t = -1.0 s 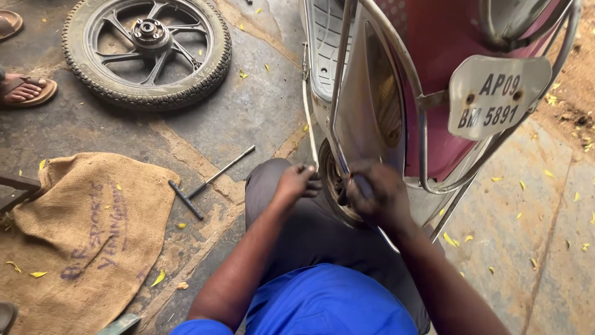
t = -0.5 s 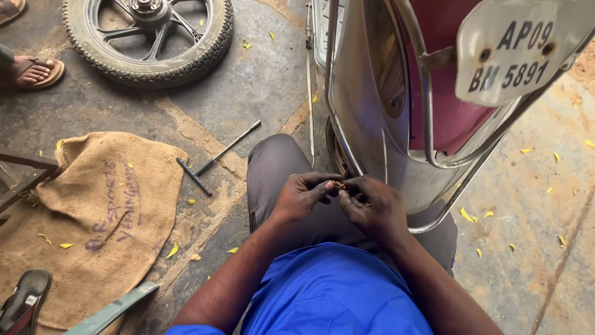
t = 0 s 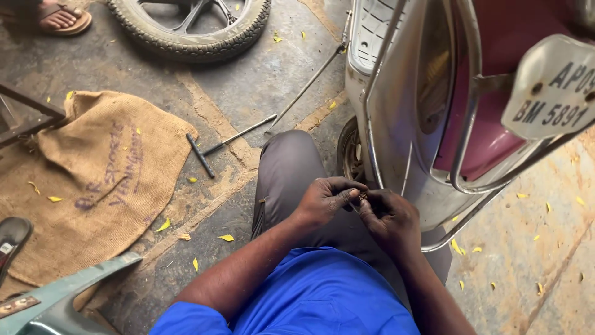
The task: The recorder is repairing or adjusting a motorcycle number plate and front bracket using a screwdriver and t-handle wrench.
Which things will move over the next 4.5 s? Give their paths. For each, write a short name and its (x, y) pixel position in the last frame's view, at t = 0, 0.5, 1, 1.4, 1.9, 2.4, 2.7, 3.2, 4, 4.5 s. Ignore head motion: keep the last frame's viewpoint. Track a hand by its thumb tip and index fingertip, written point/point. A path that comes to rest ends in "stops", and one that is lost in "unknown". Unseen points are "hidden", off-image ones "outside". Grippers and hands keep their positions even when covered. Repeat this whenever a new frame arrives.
left hand: (356, 193)/(365, 188) (355, 192)/(364, 187) (353, 189)/(365, 185) (352, 186)/(355, 186) (350, 187)/(354, 184) (352, 194)/(357, 187) (348, 198)/(356, 188) (354, 195)/(358, 189) (347, 179)/(348, 165) (418, 147)/(378, 111)
right hand: (363, 204)/(368, 196) (360, 200)/(365, 194) (362, 199)/(365, 192) (360, 197)/(362, 191) (360, 196)/(360, 191) (366, 194)/(356, 201) (369, 193)/(355, 204) (369, 193)/(357, 209) (513, 264)/(499, 260) (399, 226)/(395, 229)

